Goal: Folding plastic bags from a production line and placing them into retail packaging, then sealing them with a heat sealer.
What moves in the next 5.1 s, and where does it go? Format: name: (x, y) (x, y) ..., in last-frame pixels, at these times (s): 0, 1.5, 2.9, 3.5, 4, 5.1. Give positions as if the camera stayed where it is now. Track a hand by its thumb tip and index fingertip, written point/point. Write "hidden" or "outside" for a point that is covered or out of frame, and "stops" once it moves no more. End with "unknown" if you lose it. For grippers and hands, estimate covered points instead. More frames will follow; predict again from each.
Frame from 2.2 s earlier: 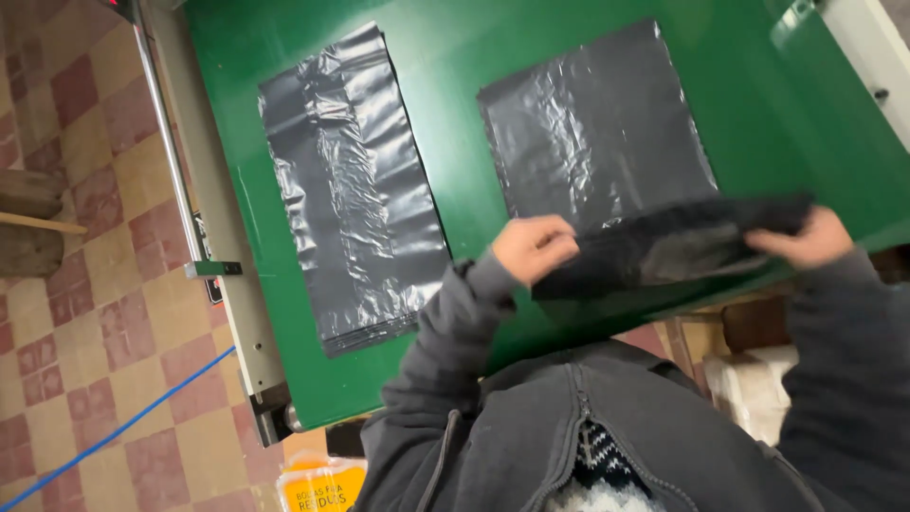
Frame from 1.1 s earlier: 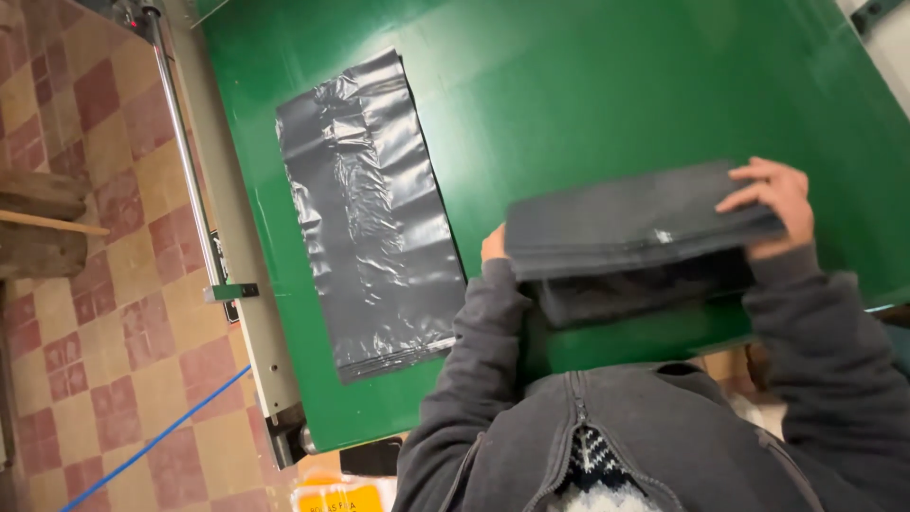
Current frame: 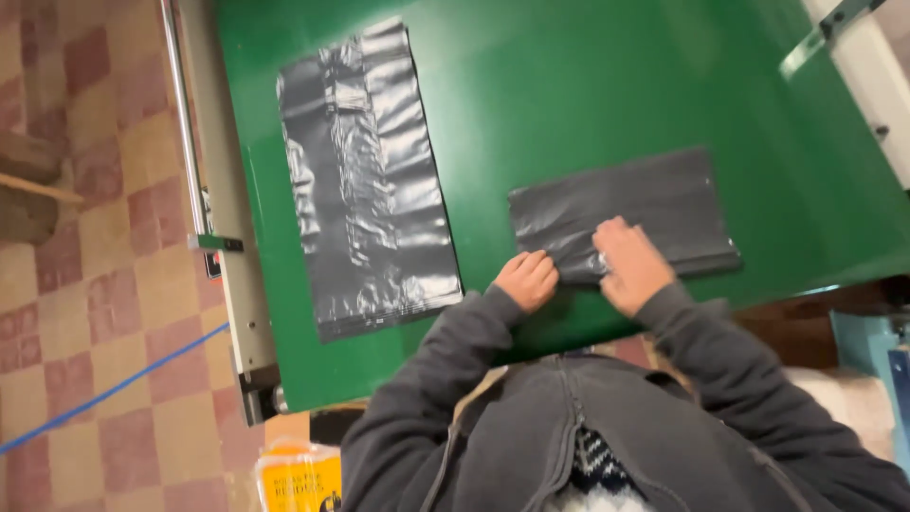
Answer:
stack of black plastic bags: (623, 216) (641, 234) stops
stack of black plastic bags: (367, 182) (383, 206) (436, 201) (438, 239) (445, 235) (493, 250)
left hand: (557, 300)/(550, 262) (422, 333)/(384, 293) (345, 224)/(338, 222) (338, 236)/(335, 229) (399, 248)/(378, 213) (416, 247)/(406, 246)
right hand: (611, 273)/(607, 235) (459, 285)/(479, 260) (425, 105)/(426, 72) (458, 237)/(439, 229) (389, 251)/(384, 207) (523, 266)/(520, 270)

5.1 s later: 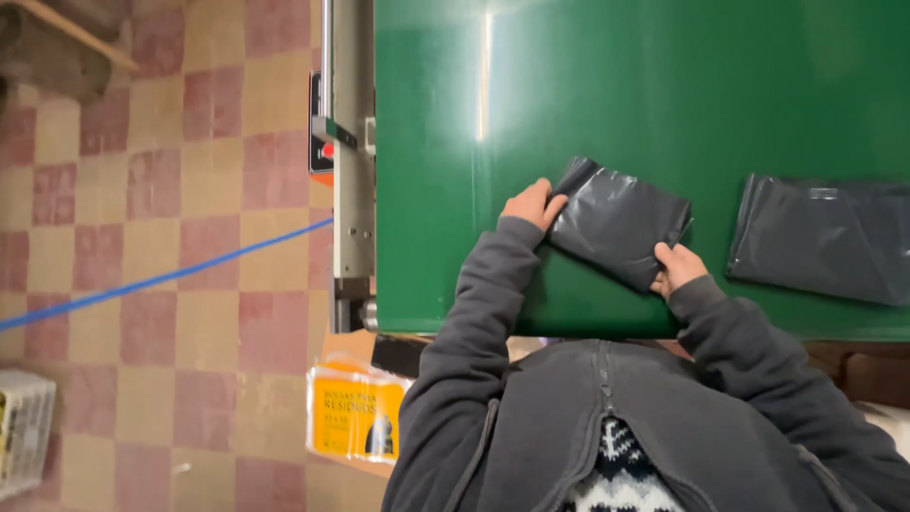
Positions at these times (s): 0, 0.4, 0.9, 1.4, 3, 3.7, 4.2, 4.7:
stack of black plastic bags: (619, 223) (609, 244) (608, 247) (608, 250) (600, 267) (573, 241) hidden hidden
yellow printed retail pouch: (353, 417) (353, 417) (354, 433) (358, 432) (555, 160) (563, 212) (548, 241) (548, 241)
left hand: (565, 198)/(547, 195) (553, 266)/(540, 251) (410, 440)/(391, 433) (373, 434)/(374, 431) (538, 233)/(525, 231) (501, 272)/(491, 267) (403, 424)/(397, 419) (389, 415)/(379, 408)
right hand: (663, 247)/(654, 250) (634, 209)/(639, 199) unknown

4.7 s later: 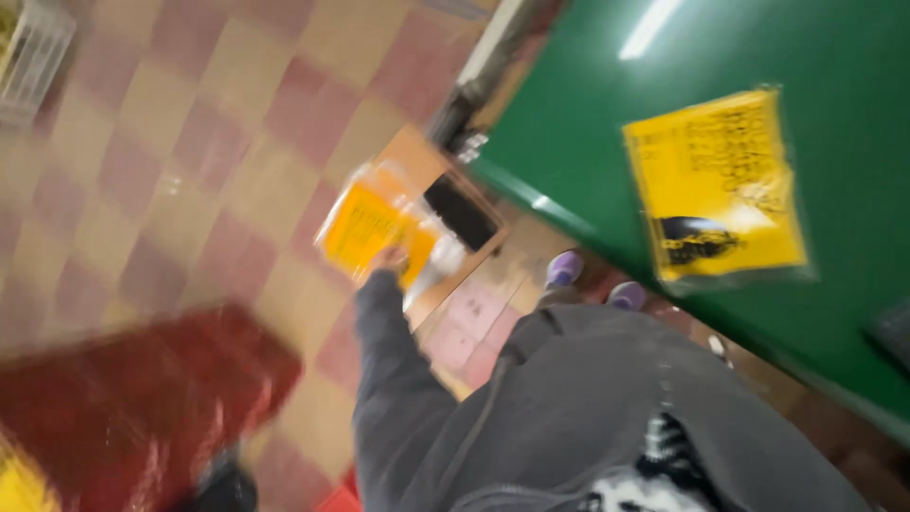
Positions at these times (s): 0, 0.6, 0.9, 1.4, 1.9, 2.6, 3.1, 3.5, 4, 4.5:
stack of black plastic bags: (893, 338) (861, 337) (853, 379) (800, 353) (782, 317) (771, 381) hidden hidden hidden hidden
yellow printed retail pouch: (715, 188) (715, 188) (715, 188) (715, 188) (715, 188) (715, 188) (715, 188) (715, 188) (715, 188) (895, 172)
yellow printed retail pouch: (373, 235) outside outside outside outside outside outside (760, 196) (741, 189) outside
left hand: (413, 248)/(405, 236) outside outside outside outside (817, 357)/(815, 345) (793, 179)/(775, 174) (749, 210)/(756, 184) (795, 238)/(802, 145) (854, 299)/outside
right hand: (838, 201)/(862, 172) outside outside outside outside outside/(899, 423) outside (815, 242)/(818, 243) (801, 243)/(805, 247) outside

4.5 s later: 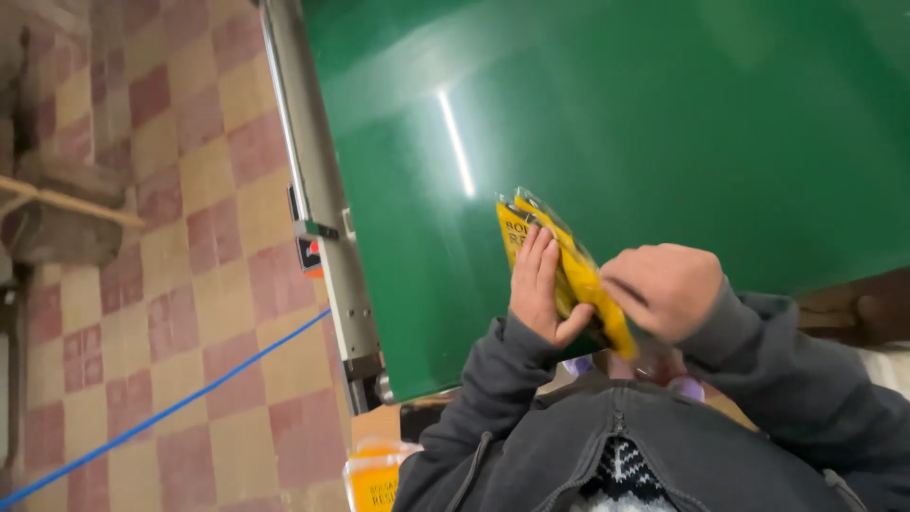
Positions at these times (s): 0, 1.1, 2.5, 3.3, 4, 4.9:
yellow printed retail pouch: (519, 245) outside outside outside outside outside
yellow printed retail pouch: (576, 270) outside outside outside stops
left hand: (589, 303)/(547, 239) outside outside outside outside outside
right hand: (607, 286)/(608, 275) outside outside outside outside outside

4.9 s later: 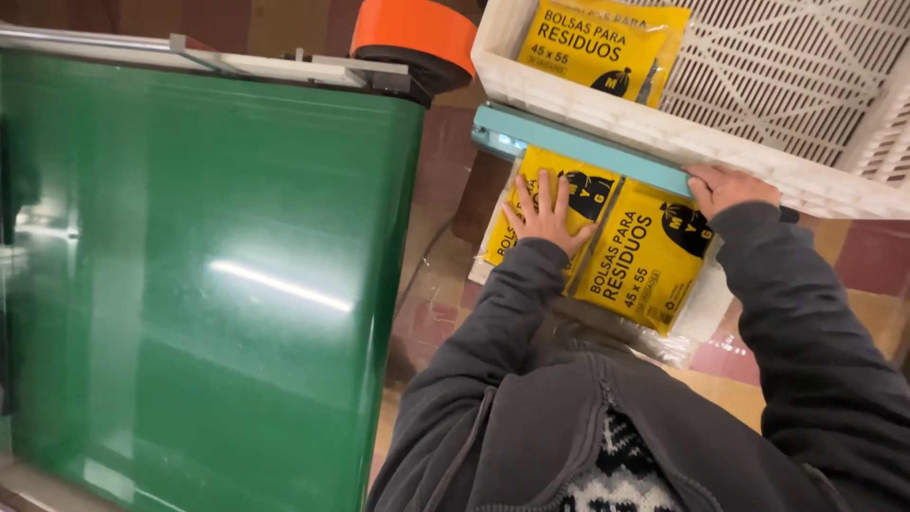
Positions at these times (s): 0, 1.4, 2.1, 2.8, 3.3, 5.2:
yellow printed retail pouch: (547, 216) (547, 216) (553, 228) (558, 250) hidden hidden
yellow printed retail pouch: (647, 256) (647, 256) (641, 267) (701, 301) (572, 262) hidden
teal heat sealer arm: (626, 159) (627, 159) (651, 175) stops
left hand: (594, 228)/(563, 177) (559, 272)/(526, 220) (546, 215)/(509, 177) (532, 217)/(528, 204) (548, 239)/(535, 215) (382, 423)/(381, 432)
right hand: (690, 182)/(688, 167) (689, 179)/(690, 167) (681, 242)/(711, 216) (724, 313)/(729, 301) (600, 260)/(646, 211) (460, 176)/(454, 155)

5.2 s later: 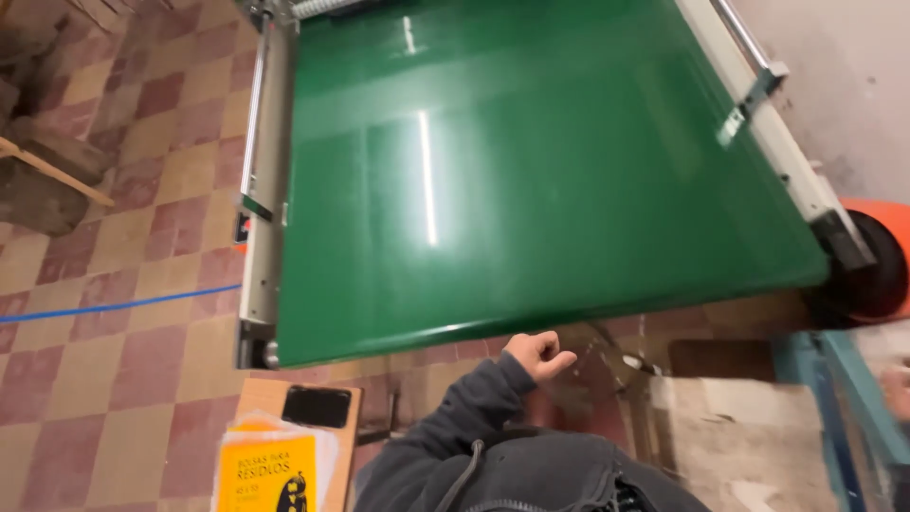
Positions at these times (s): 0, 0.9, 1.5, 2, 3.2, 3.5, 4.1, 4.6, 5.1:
stack of black plastic bags: hidden (498, 79) (498, 79) (594, 164) (576, 182) (589, 175) (596, 182) (572, 185) (582, 211)
left hand: (572, 357)/(550, 357) (468, 353)/(471, 334) (546, 305)/(559, 273) (575, 292)/(578, 288) (516, 188)/(511, 192) (513, 196)/(501, 204) (577, 185)/(568, 162) (539, 245)/(524, 193) (555, 226)/(560, 253)
right hand: (827, 345)/(837, 331) (586, 319)/(596, 312) (610, 334)/(625, 314) (661, 326)/(678, 305) (606, 131)/(622, 120) (646, 146)/(641, 134) (585, 165)/(576, 146) (613, 184)/(633, 157) (602, 286)/(602, 283)

